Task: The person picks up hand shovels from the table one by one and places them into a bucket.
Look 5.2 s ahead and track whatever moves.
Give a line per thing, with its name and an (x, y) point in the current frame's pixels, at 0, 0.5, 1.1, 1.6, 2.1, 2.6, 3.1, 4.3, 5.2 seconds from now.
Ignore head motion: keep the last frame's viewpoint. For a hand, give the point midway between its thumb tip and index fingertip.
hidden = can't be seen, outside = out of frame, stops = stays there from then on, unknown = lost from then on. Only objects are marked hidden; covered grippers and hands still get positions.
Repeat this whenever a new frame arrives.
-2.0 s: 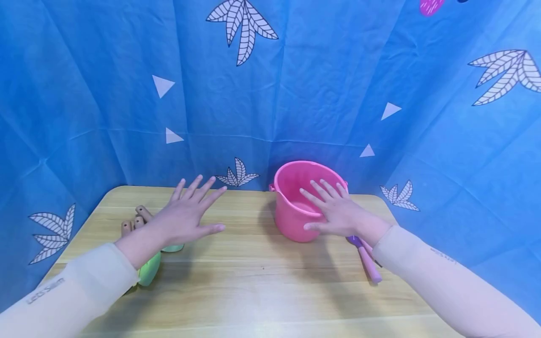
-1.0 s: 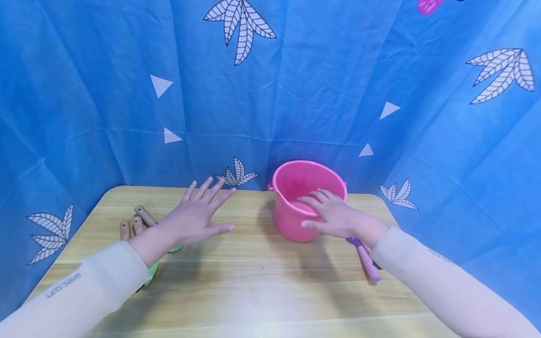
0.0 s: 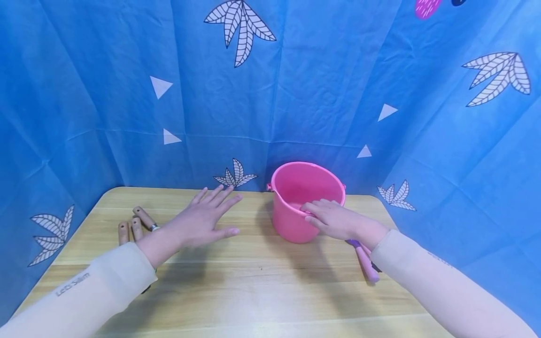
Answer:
pink plastic bucket: (304, 202) (302, 203) (298, 203) (295, 204) (293, 204) (293, 204) (293, 205) (283, 206) (276, 209)
left hand: (237, 213) (246, 215) (257, 217) (267, 217) (273, 220) (273, 218) (272, 218) (265, 222) (258, 227)
right hand: (297, 219) (294, 220) (290, 222) (288, 222) (286, 224) (285, 223) (284, 224) (277, 228) (271, 233)

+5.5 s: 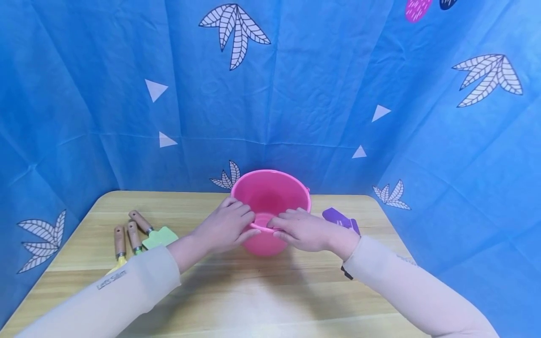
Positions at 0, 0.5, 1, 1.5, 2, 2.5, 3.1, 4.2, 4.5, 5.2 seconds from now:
pink plastic bucket: (270, 211) (266, 216) (262, 221) (259, 225) (258, 228) stops
left hand: (253, 231) (250, 237) (246, 246) (245, 251) (242, 254) (242, 257) (243, 257) (240, 251) (235, 239) (206, 213)
right hand: (266, 238) (263, 244) (261, 251) (259, 255) (258, 258) stops

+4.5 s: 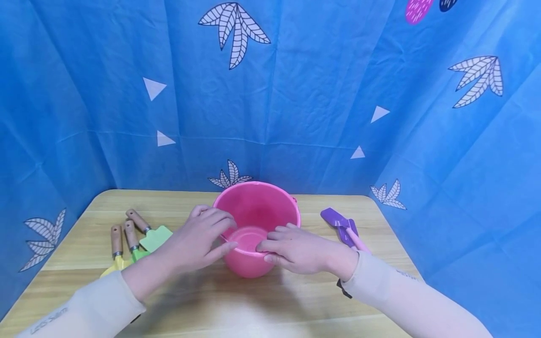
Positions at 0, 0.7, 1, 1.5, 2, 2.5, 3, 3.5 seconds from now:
left hand: (235, 239) (205, 212) (192, 202) (164, 193) (140, 192) (129, 197) (123, 208) (123, 218)

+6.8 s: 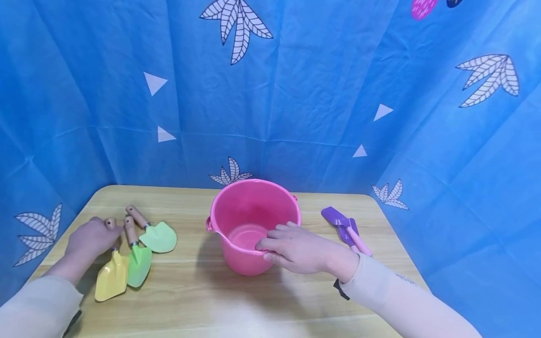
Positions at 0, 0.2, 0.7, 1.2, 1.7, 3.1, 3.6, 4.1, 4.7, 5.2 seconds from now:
yellow shovel with wooden handle: hidden (113, 260) (112, 260) (111, 258) (112, 258) (115, 249) (120, 237) (127, 229) (135, 220) (144, 211)

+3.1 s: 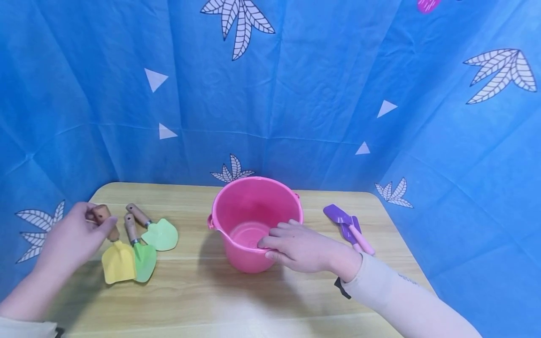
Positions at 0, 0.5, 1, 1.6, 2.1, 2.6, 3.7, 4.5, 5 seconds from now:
yellow shovel with wooden handle: (117, 246) (121, 234) (129, 226) (136, 218) (144, 208) (151, 196) (166, 178) (185, 167) (202, 167)
left hand: (101, 217) (100, 209) (111, 201) (118, 191) (128, 179) (133, 167) (148, 148) (168, 135) (189, 134)

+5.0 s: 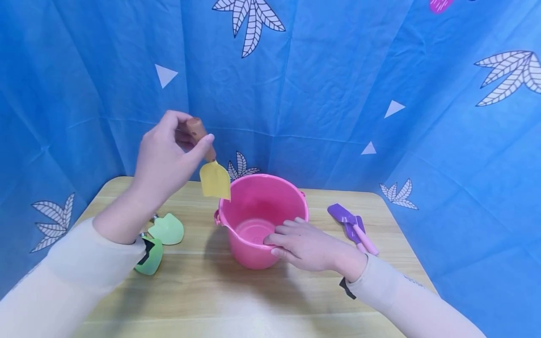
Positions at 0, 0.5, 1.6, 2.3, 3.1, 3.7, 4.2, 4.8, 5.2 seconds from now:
yellow shovel with wooden handle: (211, 162) (226, 164) (243, 190) (246, 207) (245, 221) (246, 222) (247, 221) (249, 220) (250, 218)
left hand: (199, 130) (215, 133) (241, 169) (250, 191) (251, 206) (253, 208) (257, 205) (263, 201) (263, 198)

